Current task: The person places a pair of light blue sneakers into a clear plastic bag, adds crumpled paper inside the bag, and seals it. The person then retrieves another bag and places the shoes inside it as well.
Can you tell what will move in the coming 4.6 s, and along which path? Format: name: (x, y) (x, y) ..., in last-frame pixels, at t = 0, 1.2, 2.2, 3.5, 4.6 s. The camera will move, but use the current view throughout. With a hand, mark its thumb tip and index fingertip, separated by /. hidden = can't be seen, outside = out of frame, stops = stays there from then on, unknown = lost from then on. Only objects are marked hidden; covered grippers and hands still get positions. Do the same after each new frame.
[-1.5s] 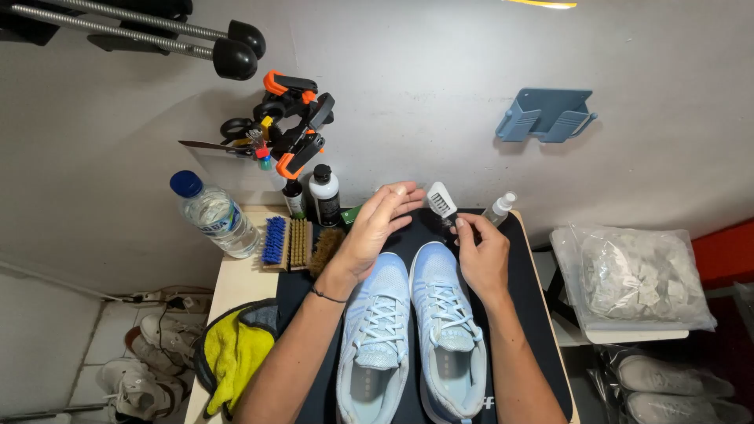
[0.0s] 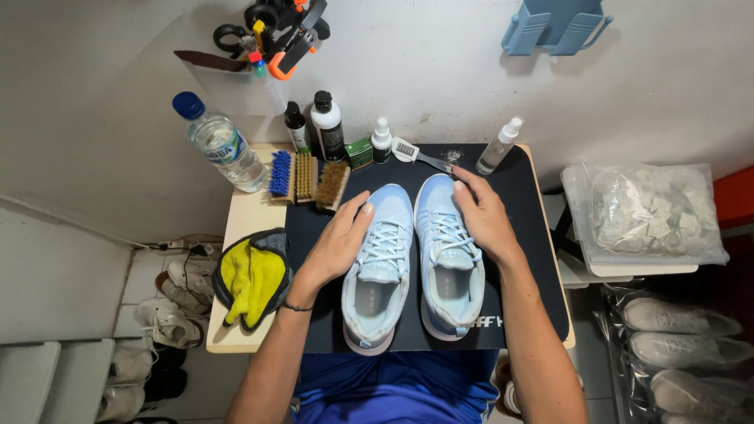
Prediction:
light blue sneaker (left foot): (379, 266) (382, 262) (385, 249) (386, 236) (386, 236)
clear zip bag of small white sachets: (648, 216) (648, 216) (648, 216) (668, 208) outside
left hand: (369, 202)/(367, 193) (376, 266)/(360, 252) (386, 239)/(385, 228) (617, 168)/(594, 157) outside
right hand: (460, 183)/(455, 169) (463, 267)/(470, 231) (457, 267)/(466, 228) (669, 214)/(690, 250) outside/(743, 192)

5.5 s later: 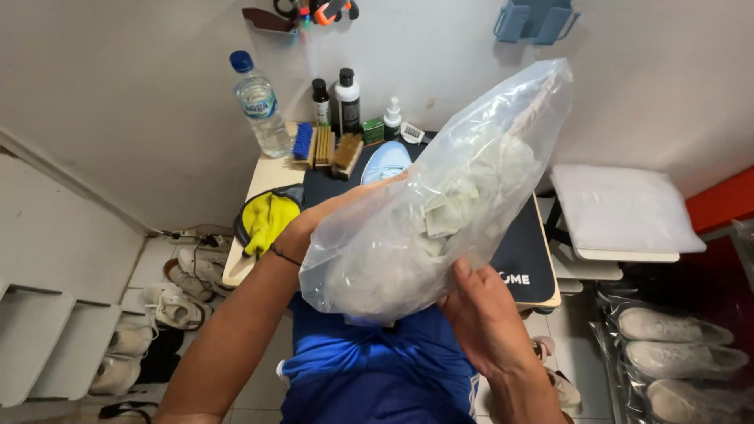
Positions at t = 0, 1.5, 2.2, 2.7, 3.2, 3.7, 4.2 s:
clear zip bag of small white sachets: (430, 212) (397, 333) (383, 259) (401, 249) (389, 229) (385, 223) (385, 238)
left hand: (418, 168)/(440, 180) (391, 289)/(404, 296) (405, 204)/(415, 180) (401, 160)/(412, 156) (412, 164)/(422, 152) (411, 154)/(409, 151) (417, 207)/(415, 191)
right hand: (459, 261)/(433, 241) (453, 319)/(441, 302) (449, 244)/(432, 253) (512, 203)/(509, 199) (445, 152)/(444, 125) (426, 185)/(424, 187) (416, 220)/(425, 213)

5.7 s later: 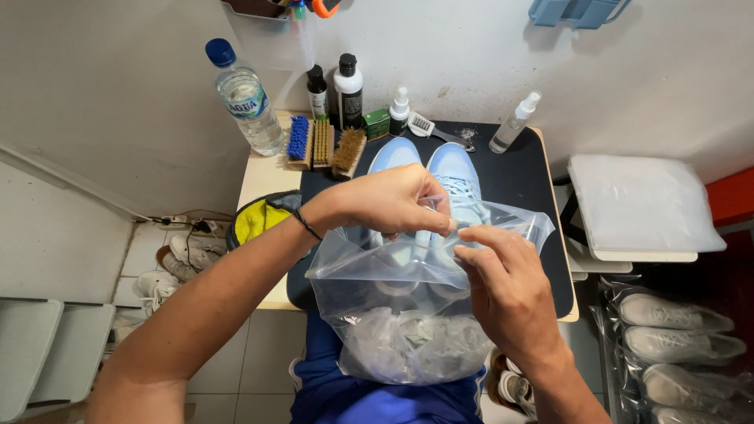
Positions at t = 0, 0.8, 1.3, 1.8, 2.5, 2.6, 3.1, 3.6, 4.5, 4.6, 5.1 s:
left hand: (448, 232)/(436, 237) (446, 226)/(435, 239) (459, 231)/(436, 242) (448, 228)/(429, 239) (432, 215)/(414, 220) (431, 210)/(421, 217) (410, 250)/(404, 248) (421, 207)/(413, 209) (400, 255)/(399, 246) (402, 251)/(393, 245) (383, 248)/(373, 236)
right hand: (466, 257)/(462, 253) (455, 242)/(453, 242) (460, 234)/(451, 237) (461, 232)/(452, 235) (465, 254)/(451, 255) (478, 268)/(449, 260) (422, 271)/(439, 254) (422, 305)/(426, 302) (462, 258)/(468, 248) (466, 265)/(470, 247) (489, 263)/(492, 246)

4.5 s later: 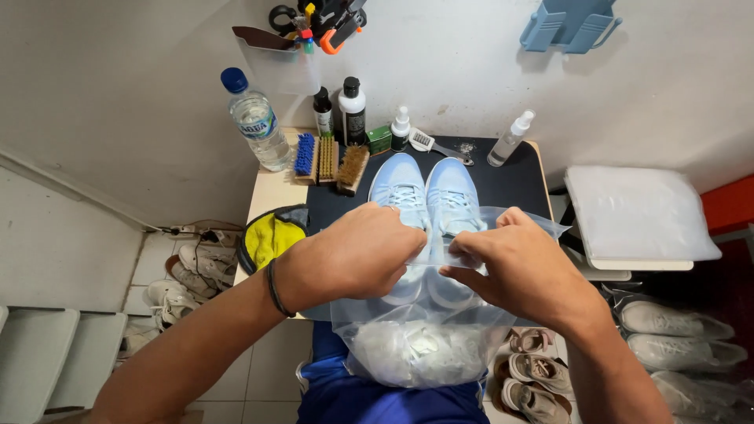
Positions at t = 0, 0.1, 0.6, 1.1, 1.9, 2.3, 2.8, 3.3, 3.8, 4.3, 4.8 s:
clear zip bag of small white sachets: (422, 316) (424, 314) (428, 307) (427, 309) (424, 310) (430, 308) (429, 301) (426, 302) (428, 303) (429, 308) (428, 322)
left hand: (402, 266)/(401, 257) (404, 262)/(395, 256) (386, 259)/(376, 248) (382, 271)/(360, 261) (472, 262)/(482, 222) (475, 209)/(474, 212) (439, 216)/(430, 176) (359, 217)/(344, 156) (362, 232)/(382, 228) (370, 239)/(403, 236) (382, 246)/(415, 239)
right hand: (459, 269)/(464, 260) (463, 275)/(467, 258) (485, 273)/(488, 257) (480, 283)/(496, 282) (508, 275)/(498, 276) (518, 295)/(506, 287) (511, 286)/(501, 272) (520, 252)/(507, 250) (534, 266)/(523, 269) (495, 235)/(488, 296) (438, 308)/(441, 319)

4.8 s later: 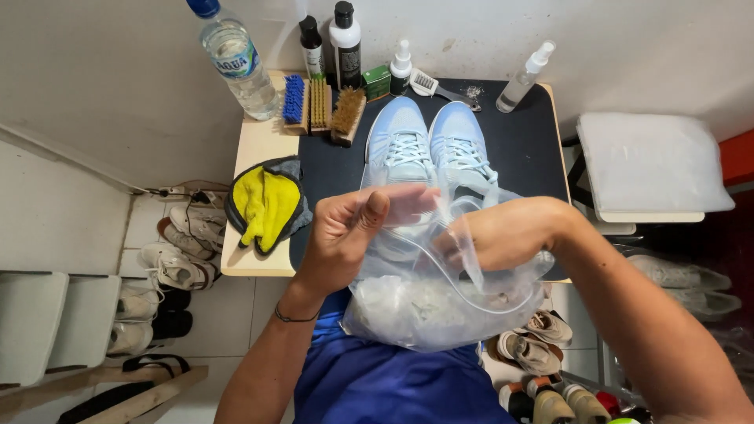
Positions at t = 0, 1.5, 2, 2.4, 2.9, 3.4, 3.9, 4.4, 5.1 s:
clear zip bag of small white sachets: (436, 280) (432, 321) (445, 323) (437, 319) (439, 314) (452, 300) stops
handful of small white sachets: hidden hidden hidden hidden (492, 295) (469, 135) (427, 148) (433, 152) (430, 167)
left hand: (389, 193)/(427, 186) (384, 239)/(400, 247) (442, 361)/(443, 337) (422, 319)/(409, 313) (392, 284)/(401, 278) (389, 100)/(461, 122) (417, 125)/(432, 128) (415, 131)/(435, 132) (417, 137)/(444, 140)
right hand: (448, 265)/(450, 277) (411, 309)/(421, 314) (400, 305)/(408, 308) (440, 302)/(425, 296) (501, 301)/(487, 294) (476, 135)/(468, 116) (433, 149)/(418, 125) (457, 126)/(458, 120) (509, 166)/(498, 158)

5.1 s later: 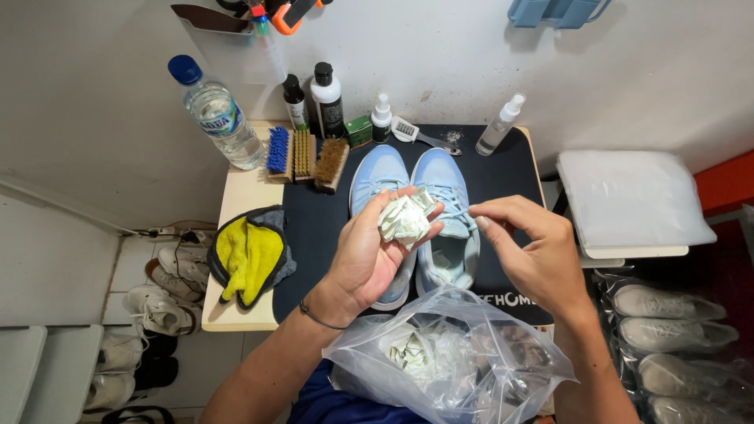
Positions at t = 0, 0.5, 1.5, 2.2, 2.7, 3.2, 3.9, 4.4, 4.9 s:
handful of small white sachets: (405, 218) (412, 235) (358, 233) (349, 228) (367, 238) (345, 227) (381, 206) (390, 204) (381, 200)
small white sachet: hidden hidden hidden hidden hidden hidden hidden (425, 220) (459, 177)
left hand: (390, 190)/(418, 191) (401, 202)/(431, 203) (344, 212)/(372, 208) (331, 203)/(353, 200) (355, 208)/(381, 209) (327, 207)/(355, 197) (375, 190)/(405, 182) (379, 183)/(402, 183) (369, 182)/(392, 182)
right hand: (479, 220)/(467, 212) (468, 199)/(465, 192) (401, 217)/(398, 221) (401, 220)/(390, 211) (381, 235)/(384, 223) (390, 231)/(390, 219) (396, 222)/(401, 224) (413, 221)/(408, 179) (469, 180)/(462, 177)

